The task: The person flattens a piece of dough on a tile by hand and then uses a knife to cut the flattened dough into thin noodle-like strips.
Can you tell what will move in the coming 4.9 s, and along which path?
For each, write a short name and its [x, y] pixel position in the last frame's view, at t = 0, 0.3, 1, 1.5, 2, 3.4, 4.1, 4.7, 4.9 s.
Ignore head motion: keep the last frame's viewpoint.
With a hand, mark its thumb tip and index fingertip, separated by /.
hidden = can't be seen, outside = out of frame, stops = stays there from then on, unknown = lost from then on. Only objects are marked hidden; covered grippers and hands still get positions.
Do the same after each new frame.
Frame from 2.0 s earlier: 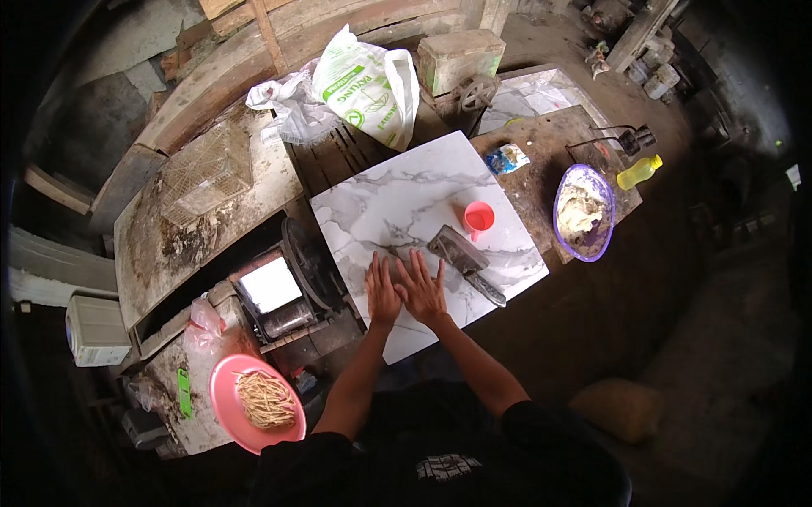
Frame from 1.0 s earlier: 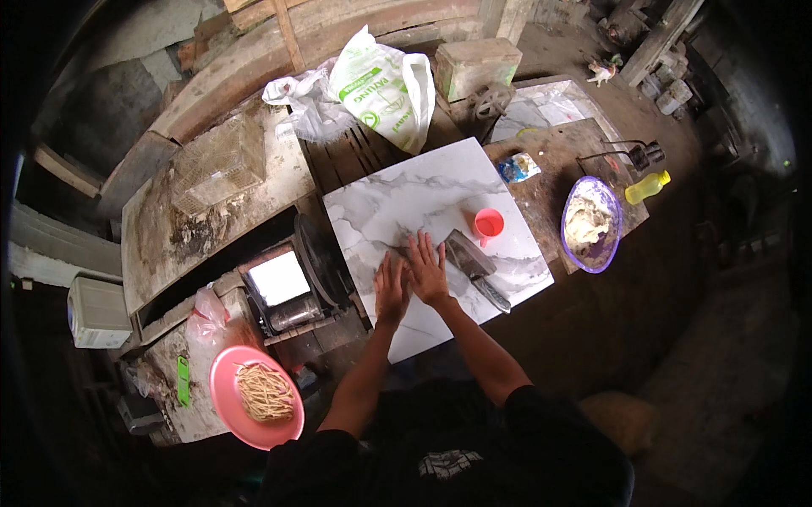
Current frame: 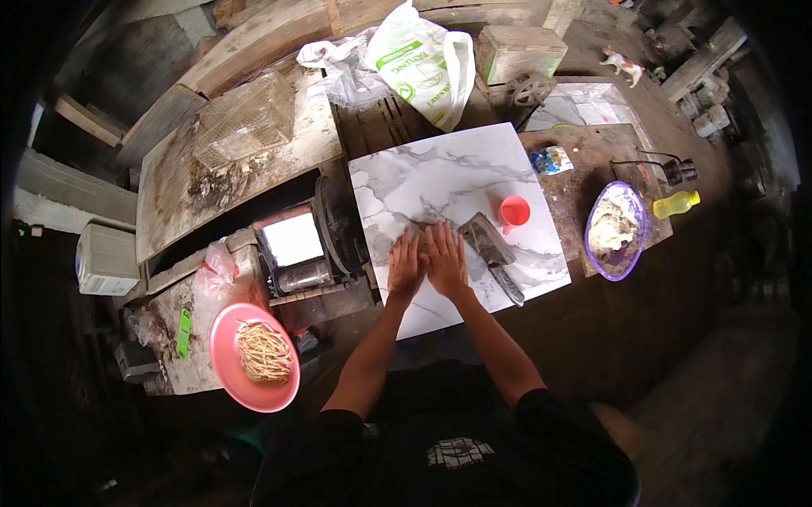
small piece of pale dough: [422, 250] [417, 251] [430, 258] [407, 266] hidden [426, 264] [427, 256] [399, 267] hidden
left hand: [423, 260]/[415, 240] [417, 265]/[410, 242] [412, 257]/[412, 235] [403, 280]/[399, 258] [398, 295]/[389, 279] [425, 259]/[395, 246] [407, 237]/[376, 229] [388, 275]/[377, 256] [396, 279]/[385, 260]
right hand: [425, 260]/[429, 232] [418, 265]/[426, 238] [429, 273]/[433, 257] [417, 272]/[400, 251] [392, 272]/[382, 245] [435, 250]/[426, 229] [462, 239]/[457, 219] [392, 263]/[383, 237] [399, 278]/[390, 249]

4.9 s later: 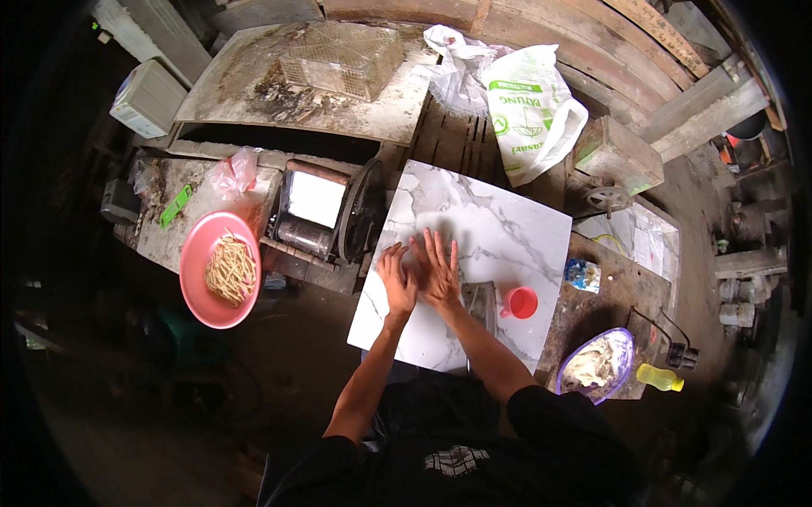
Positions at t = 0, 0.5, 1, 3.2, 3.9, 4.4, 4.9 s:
left hand: [406, 274]/[407, 253] [395, 268]/[393, 246] [400, 282]/[403, 267] [422, 292]/[422, 267] [427, 296]/[428, 270] [425, 304]/[426, 281] [421, 268]/[417, 259]
right hand: [408, 274]/[415, 245] [401, 263]/[418, 233] [439, 242]/[458, 221] [424, 312]/[430, 283] [435, 297]/[434, 272] [442, 296]/[440, 278] [435, 275]/[437, 265]

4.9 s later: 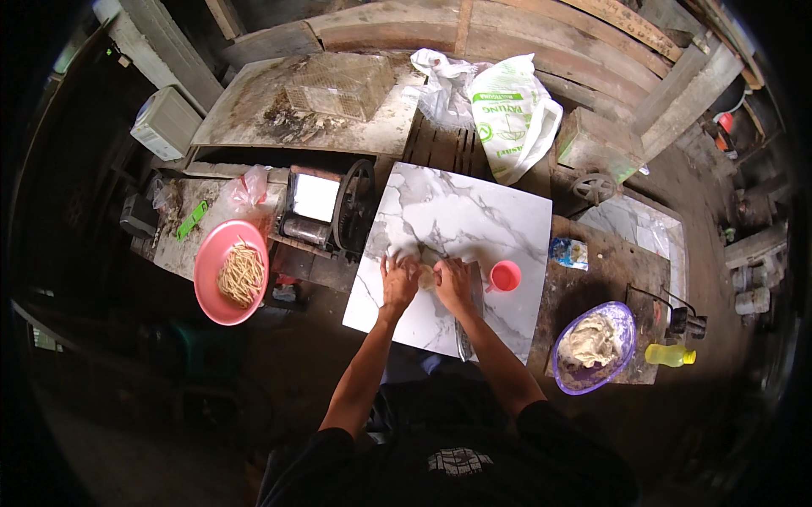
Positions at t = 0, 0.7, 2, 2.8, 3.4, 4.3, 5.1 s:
left hand: [420, 275]/[416, 266] [425, 306]/[427, 288] [420, 296]/[420, 272] [412, 277]/[394, 247] [423, 275]/[395, 236] [418, 277]/[398, 244] unknown
right hand: [435, 281]/[436, 271] [440, 295]/[437, 283] [429, 301]/[424, 278] [427, 284]/[430, 250] [421, 308]/[433, 251] [412, 293]/[425, 249] unknown

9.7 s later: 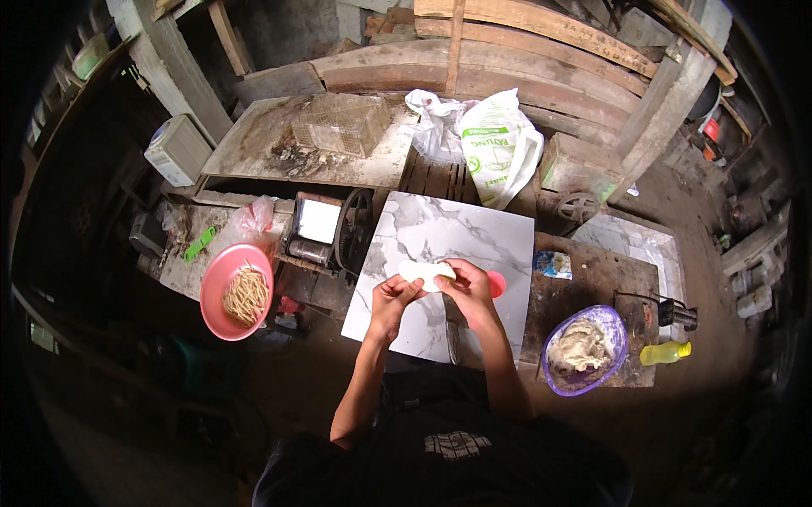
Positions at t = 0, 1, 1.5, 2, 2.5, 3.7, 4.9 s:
small piece of pale dough: [428, 275] [428, 280] [429, 286] [422, 290] [425, 299] [431, 307] [431, 312]
left hand: [418, 285]/[420, 277] [410, 274]/[415, 275] [419, 286]/[425, 290] [420, 292]/[422, 287] [418, 289]/[426, 290] stops
right hand: [440, 282]/[441, 270] [443, 283]/[444, 277] [424, 297]/[431, 290] [426, 290]/[428, 289] [427, 295]/[433, 298] [430, 293]/[435, 295] [426, 295]/[432, 303]

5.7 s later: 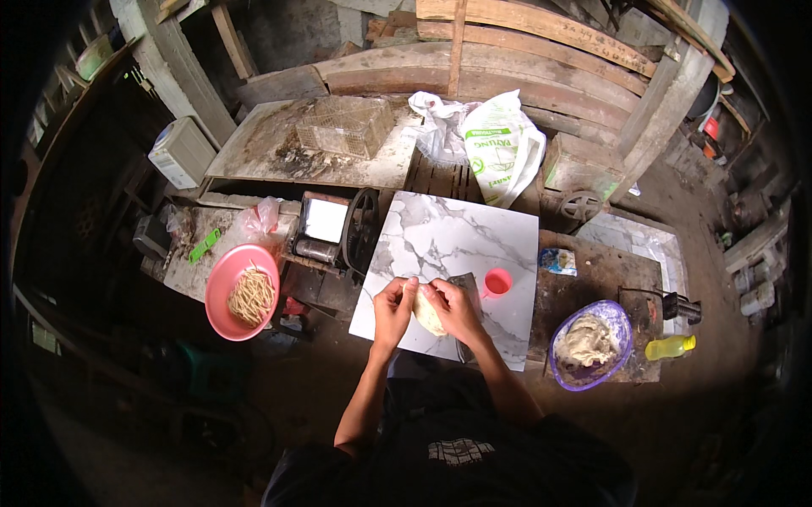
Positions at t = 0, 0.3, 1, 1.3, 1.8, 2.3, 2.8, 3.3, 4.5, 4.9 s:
small piece of pale dough: [429, 312] [428, 300] [425, 290] [434, 284] [433, 281] [431, 278] [432, 285] [432, 290] [417, 291] [434, 293]
left hand: [413, 283]/[416, 300] [385, 278]/[416, 291] [414, 287]/[418, 294] [433, 293]/[431, 289] [434, 293]/[434, 287] [420, 279]/[426, 286] [415, 268]/[424, 278] [413, 268]/[420, 277] [386, 264]/[401, 276] [420, 263]/[434, 273]
right hand: [424, 294]/[433, 303] [431, 285]/[435, 296] [432, 276]/[437, 286] [443, 269]/[443, 278] [451, 265]/[447, 272] [442, 258]/[444, 266] [445, 264]/[449, 264] [435, 267]/[435, 266] [429, 272]/[438, 283] [438, 276]/[443, 279]

